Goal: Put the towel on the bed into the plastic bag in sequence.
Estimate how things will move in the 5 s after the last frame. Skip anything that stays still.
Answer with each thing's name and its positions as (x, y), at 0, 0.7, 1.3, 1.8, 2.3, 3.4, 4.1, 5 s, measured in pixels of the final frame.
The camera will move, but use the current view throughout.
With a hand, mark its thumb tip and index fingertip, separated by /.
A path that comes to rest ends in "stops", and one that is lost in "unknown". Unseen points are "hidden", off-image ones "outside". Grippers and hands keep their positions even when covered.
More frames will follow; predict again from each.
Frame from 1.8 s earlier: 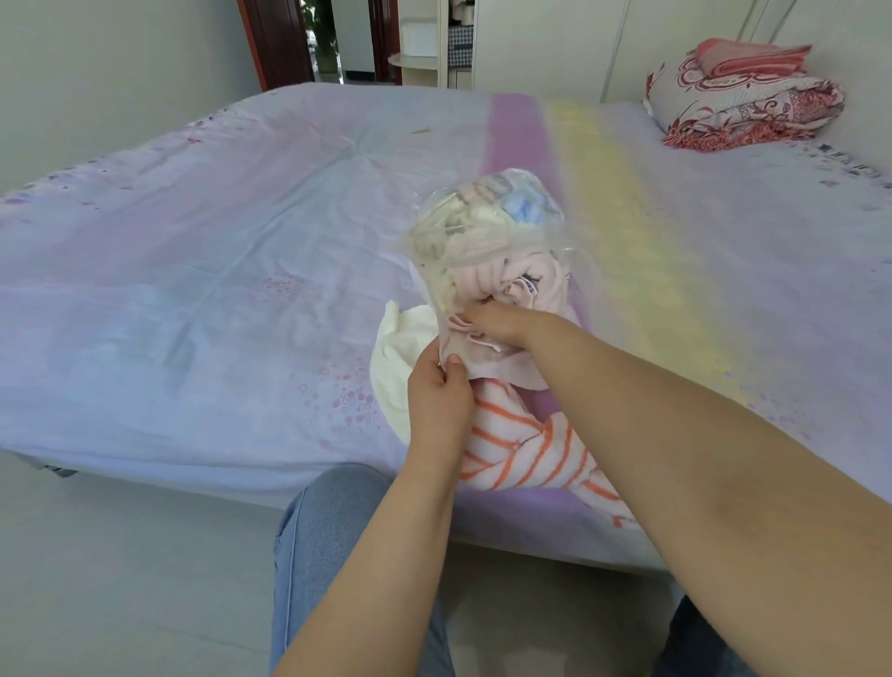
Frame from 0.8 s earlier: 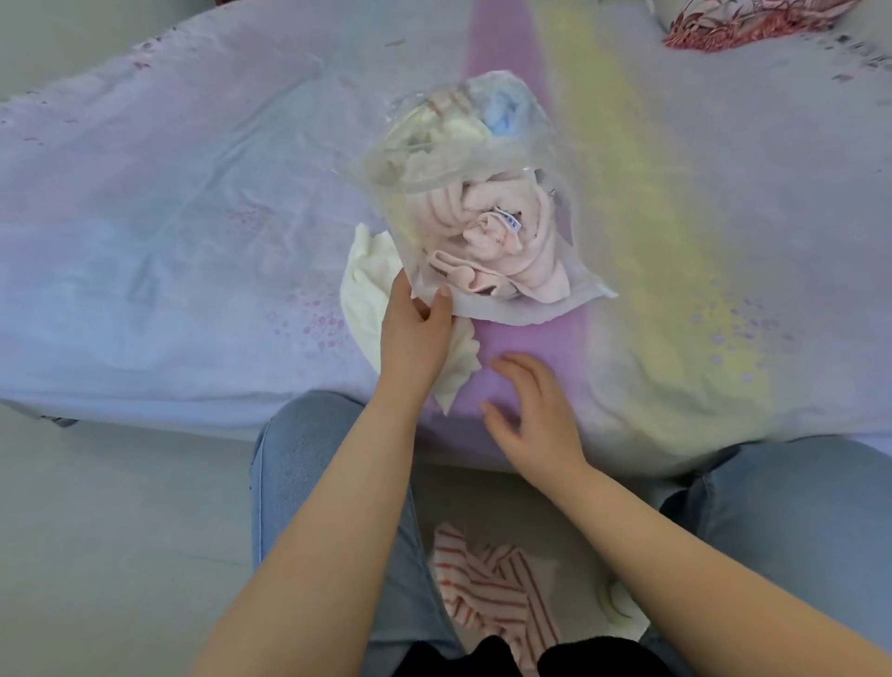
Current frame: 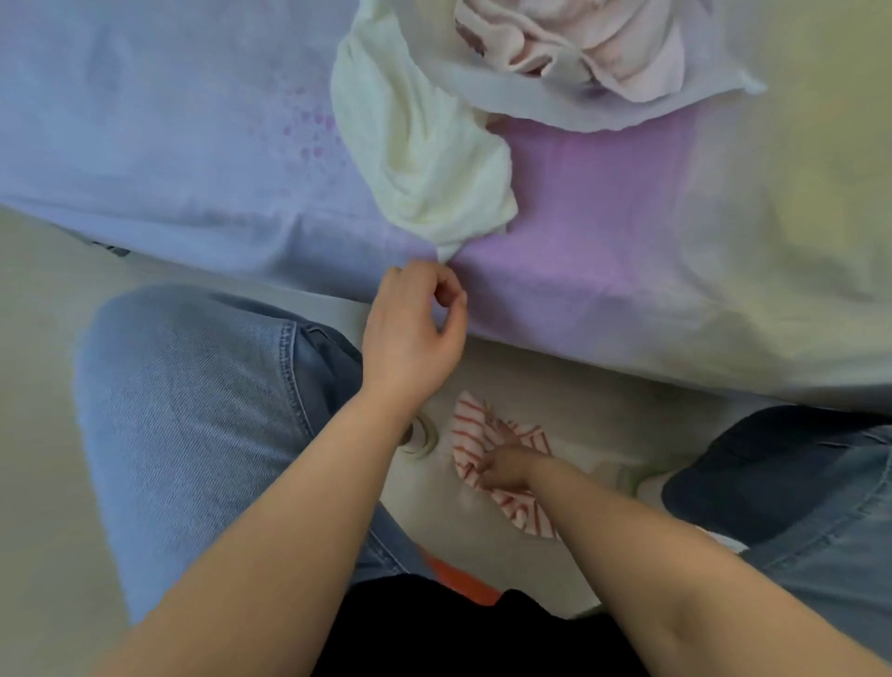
clear plastic zip bag: (571, 70) (571, 70) (571, 70) (571, 70) outside outside outside outside
orange-striped white towel: (499, 461) (471, 448) (454, 260) (559, 238) outside outside outside outside
cream towel: (422, 140) (422, 140) (422, 140) (422, 140) (422, 140) (422, 140) (438, 120) outside
left hand: (456, 297)/(451, 299) (482, 343)/(471, 326) (438, 209)/(438, 108) (514, 226)/(573, 90) (433, 27)/(449, 106) (434, 37)/(411, 99) (410, 94)/(401, 67) (475, 80)/(460, 148)
right hand: (475, 483)/(481, 467) (454, 382)/(448, 388) (453, 361)/(431, 330) (649, 142)/(539, 138) outside (495, 18)/(497, 3) (459, 217)/(487, 154) outside

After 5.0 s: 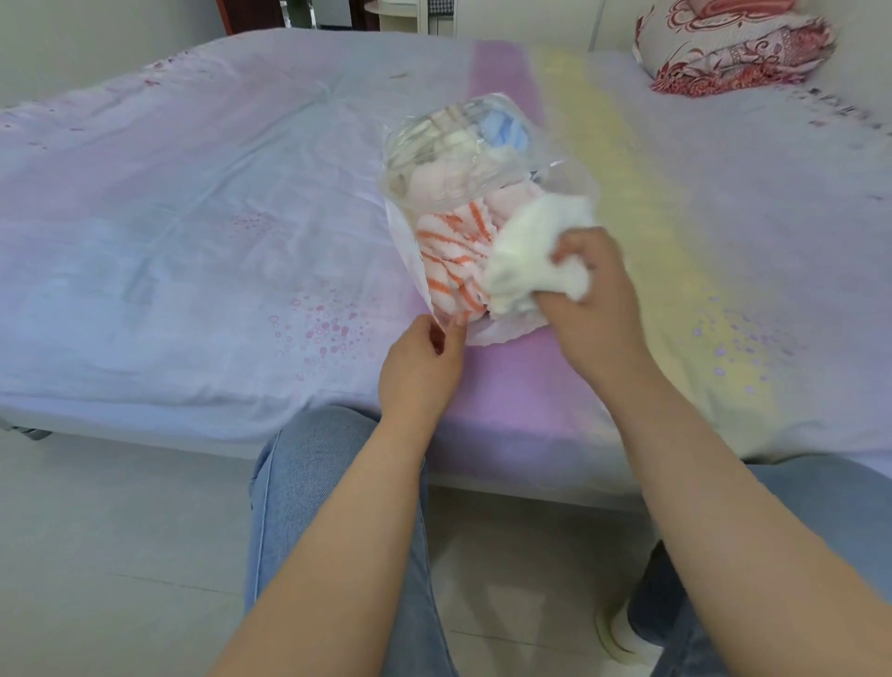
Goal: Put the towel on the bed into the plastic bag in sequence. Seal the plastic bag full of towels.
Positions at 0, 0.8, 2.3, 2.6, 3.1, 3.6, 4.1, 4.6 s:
clear plastic zip bag: (481, 202) (465, 189) (459, 231) (456, 235) stops
cream towel: (535, 251) hidden (453, 266) stops
left hand: (459, 310)/(448, 346) (438, 312)/(425, 351) (452, 320)/(456, 321) (434, 304)/(423, 332) (411, 298)/(418, 291) (600, 379)/(595, 411) (578, 362)/(574, 409) (565, 367)/(560, 397)
right hand: (534, 283)/(541, 245) (443, 258)/(448, 245) (462, 328)/(441, 305) (453, 356)/(430, 307) (598, 361)/(585, 374) (589, 372)/(580, 396) (573, 362)/(557, 396) (571, 372)/(571, 395)

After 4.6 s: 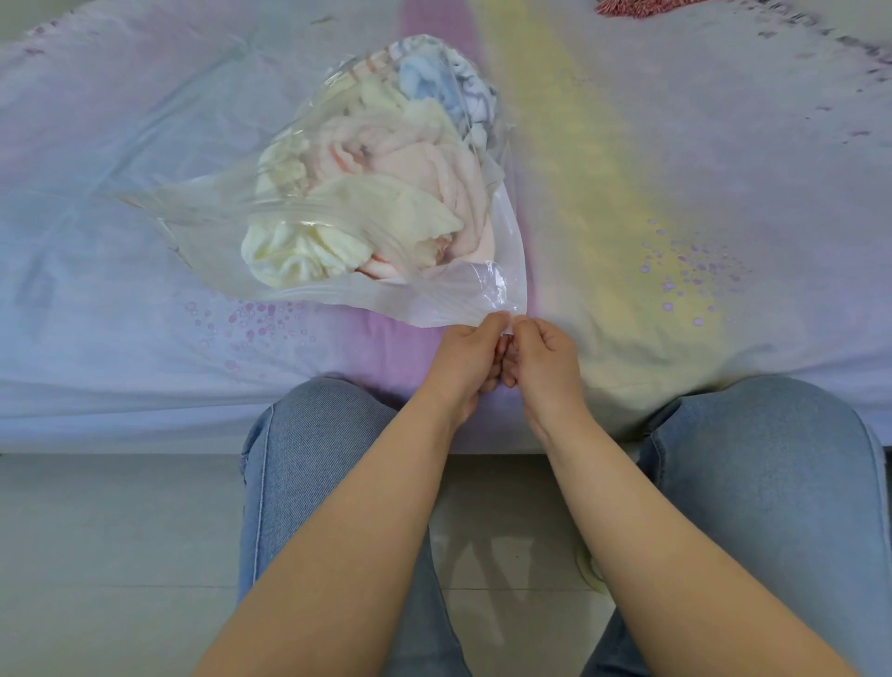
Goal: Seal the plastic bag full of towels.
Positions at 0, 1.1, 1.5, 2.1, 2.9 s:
left hand: (508, 321)/(503, 353) (376, 276)/(375, 321) (364, 272)/(379, 323) (314, 273)/(298, 328) (243, 273)/(257, 320)
right hand: (517, 325)/(515, 350) (540, 306)/(521, 305) (380, 277)/(367, 304) (413, 300)/(399, 282) (431, 288)/(419, 277)

